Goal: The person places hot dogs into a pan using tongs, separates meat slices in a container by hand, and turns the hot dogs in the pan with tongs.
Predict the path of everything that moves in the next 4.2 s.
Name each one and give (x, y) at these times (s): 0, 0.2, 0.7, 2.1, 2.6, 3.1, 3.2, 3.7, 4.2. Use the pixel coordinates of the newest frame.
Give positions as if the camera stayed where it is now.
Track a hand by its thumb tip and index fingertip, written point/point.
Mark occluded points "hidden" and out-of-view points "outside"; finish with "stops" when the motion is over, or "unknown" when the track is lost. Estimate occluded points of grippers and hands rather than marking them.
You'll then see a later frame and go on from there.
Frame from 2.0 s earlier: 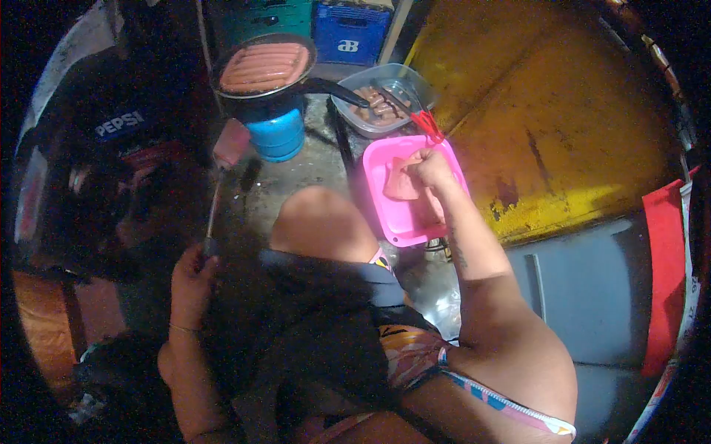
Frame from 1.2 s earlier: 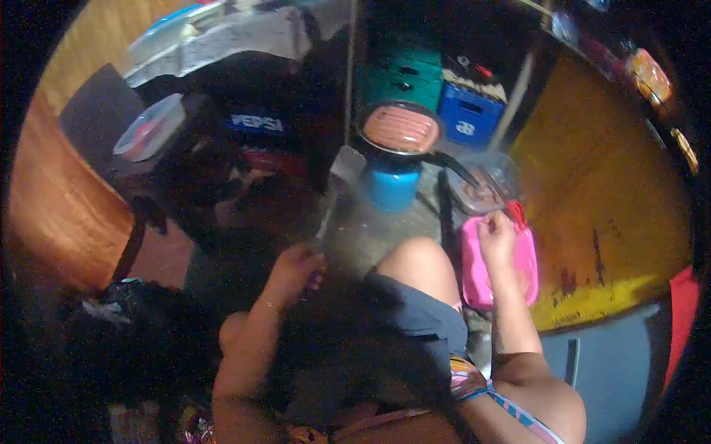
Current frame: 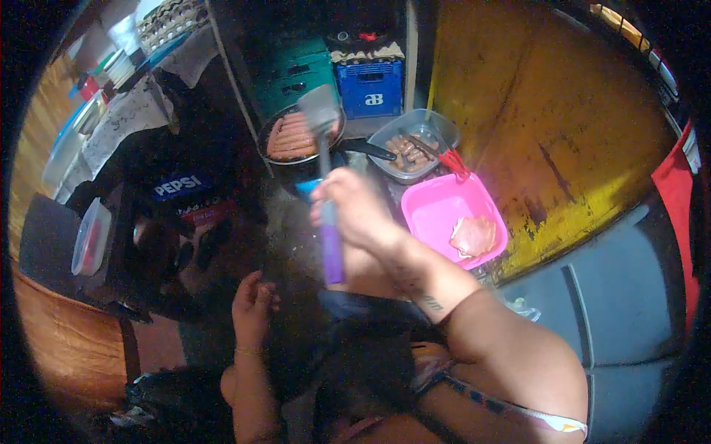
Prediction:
metal spatula with purple handle: (327, 181) (406, 150) (416, 165) hidden (418, 167) stops
metal tongs with red handles: (438, 155) hidden hidden (386, 98) (202, 181) (242, 162) (249, 156) (258, 158) (250, 160)
left hand: (267, 287)/(260, 273) (264, 292)/(257, 280) (278, 289)/(269, 279) (268, 274)/(267, 262) (221, 204)/(232, 209) (250, 183)/(254, 186) (257, 179)/(256, 182) (246, 174)/(238, 168) (239, 176)/(233, 171)
right hand: (326, 184)/(323, 188) (405, 153)/(403, 156) (421, 159)/(425, 159) (402, 172)/(404, 164) (232, 249)/(232, 233) (255, 225)/(252, 217) (264, 214)/(267, 209) (273, 231)/(276, 222) (272, 230)/(275, 222)

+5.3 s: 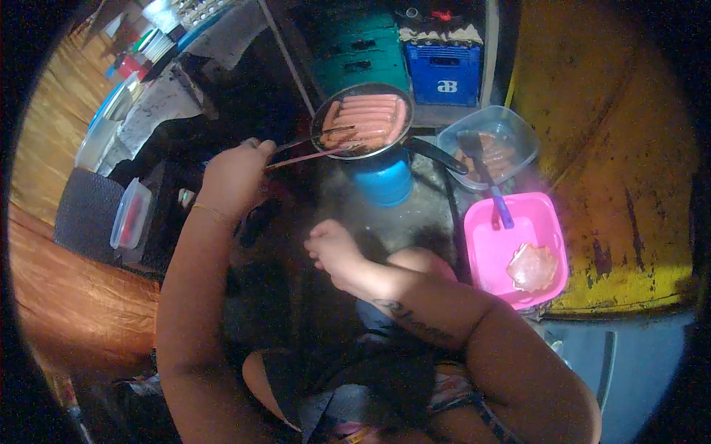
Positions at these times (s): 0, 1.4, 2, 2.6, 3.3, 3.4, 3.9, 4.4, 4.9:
metal tongs with red handles: (287, 154) (298, 172) (333, 158) (344, 159) (341, 167) (344, 167) (348, 165) (353, 165) (355, 165)
left hand: (268, 184)/(265, 157) (278, 197)/(273, 182) (314, 178)/(311, 163) (321, 180)/(323, 169) (320, 183)/(320, 174) (323, 181)/(323, 173) (338, 187)/(334, 181) (343, 187)/(339, 183) (337, 182)/(333, 170)
right hand: (307, 244)/(312, 235) (305, 246)/(309, 239) (305, 244)/(305, 239) (313, 222)/(306, 227) (303, 228)/(301, 237) (305, 224)/(301, 235) (306, 244)/(307, 238) (303, 248)/(300, 240) (304, 231)/(299, 237)

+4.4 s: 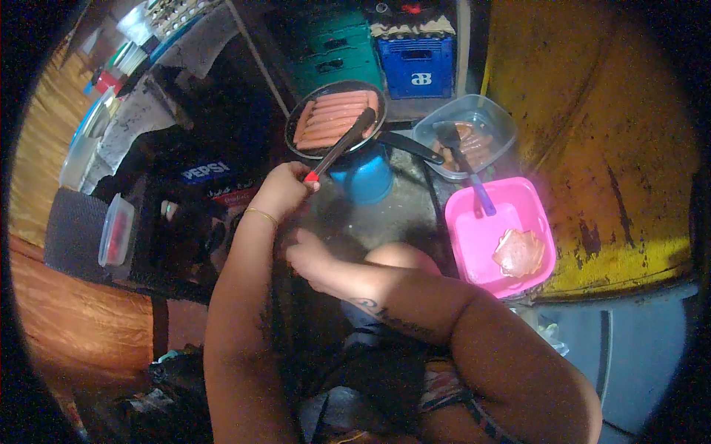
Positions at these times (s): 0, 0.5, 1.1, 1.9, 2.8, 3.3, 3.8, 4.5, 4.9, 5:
metal tongs with red handles: (327, 163) (328, 163) (319, 167) (327, 165) (350, 128) (344, 138) (324, 145) (297, 149) (297, 156) (301, 154)
left hand: (318, 186)/(313, 183) (311, 181)/(307, 170) (313, 188)/(314, 184) (314, 187)/(311, 170) (340, 148)/(339, 144) (341, 159)/(332, 153) (321, 171)/(313, 160) (282, 172)/(277, 157) (275, 171)/(273, 160) (282, 172)/(281, 155)
right hand: (283, 250)/(279, 243) (283, 233)/(278, 240) (281, 251)/(279, 243) (279, 234)/(272, 239) (280, 233)/(271, 236) (286, 232)/(277, 237) (286, 241)/(280, 241) (285, 248)/(285, 245) (278, 250)/(280, 248) (274, 247)/(275, 246)

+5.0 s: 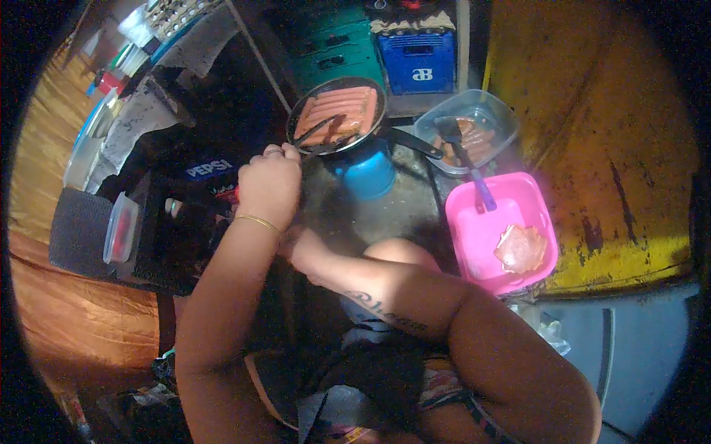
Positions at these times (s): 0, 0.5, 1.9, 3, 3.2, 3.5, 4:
metal tongs with red handles: (299, 150) (310, 146) (301, 170) (293, 157) (299, 134) (311, 122) (320, 131)
pink hot dog: (335, 121) (335, 121) (335, 121) (335, 121) (335, 121) (335, 121) (348, 116)
left hand: (281, 168)/(280, 151) (295, 167)/(292, 149) (303, 184)/(302, 188) (275, 179)/(271, 169) (283, 149)/(281, 142) (300, 135)/(297, 125) (308, 148)/(305, 132)
right hand: (274, 242)/(275, 241) (281, 226)/(278, 227) (270, 274)/(273, 264) (270, 275)/(273, 266) (262, 273)/(262, 261) (261, 259)/(260, 244) (274, 233)/(264, 235)

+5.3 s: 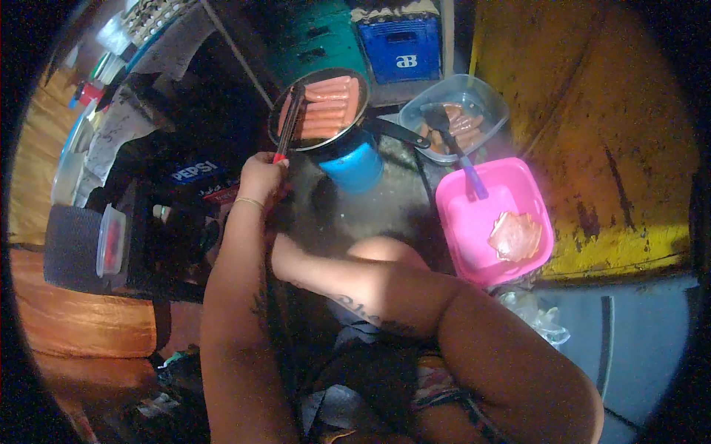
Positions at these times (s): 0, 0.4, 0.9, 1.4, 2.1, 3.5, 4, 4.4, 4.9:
metal tongs with red handles: (284, 142) (267, 146) (272, 120) (285, 120) (242, 151) (279, 145) (290, 110) (305, 98) (303, 105)
pink hot dog: (325, 107) (325, 107) (319, 107) (318, 105) (283, 101) (319, 106) (327, 104) stops
left hand: (289, 161)/(285, 161) (267, 165)/(254, 164) (254, 131)/(254, 127) (266, 128)/(268, 126) (244, 172)/(238, 165) (266, 171)/(261, 161) (272, 113)/(271, 109) (289, 103)/(286, 99) (288, 120)/(283, 109)
right hand: (265, 245)/(262, 243) (282, 214)/(292, 197) (285, 212)/(295, 196) (285, 212)/(291, 199) (280, 216)/(289, 201) (278, 221)/(285, 206) (284, 218)/(288, 205) (286, 215)/(287, 203) (295, 210)/(307, 198)

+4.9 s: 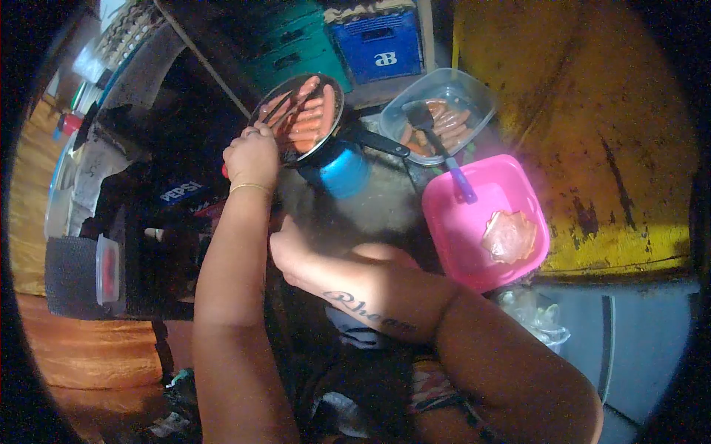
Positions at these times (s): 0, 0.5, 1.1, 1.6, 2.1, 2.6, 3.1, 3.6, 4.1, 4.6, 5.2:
metal tongs with red handles: (273, 122) (269, 126) (249, 149) (264, 144) (246, 143) (256, 140) (250, 143) (258, 137) (263, 151) (279, 160) (291, 128)
pink hot dog: (300, 92) (292, 78) (272, 100) (298, 92) (292, 95) stops
left hand: (259, 140)/(254, 128) (252, 151)/(249, 142) (255, 160)/(256, 161) (272, 157)/(271, 161) (241, 159)/(233, 164) (236, 159)/(237, 154) (230, 165)/(231, 161) (241, 156)/(241, 152) (242, 172)/(244, 163) (259, 180)/(260, 174) (280, 147)/(278, 142)
right hand: (274, 234)/(287, 217) (270, 243)/(279, 219) (259, 243)/(265, 227) (265, 236)/(267, 225) (262, 240)/(267, 225) (261, 240)/(265, 230) (261, 242)/(263, 230) (268, 240)/(267, 229) (262, 235)/(261, 232) (256, 227)/(254, 231) (250, 241)/(256, 242)

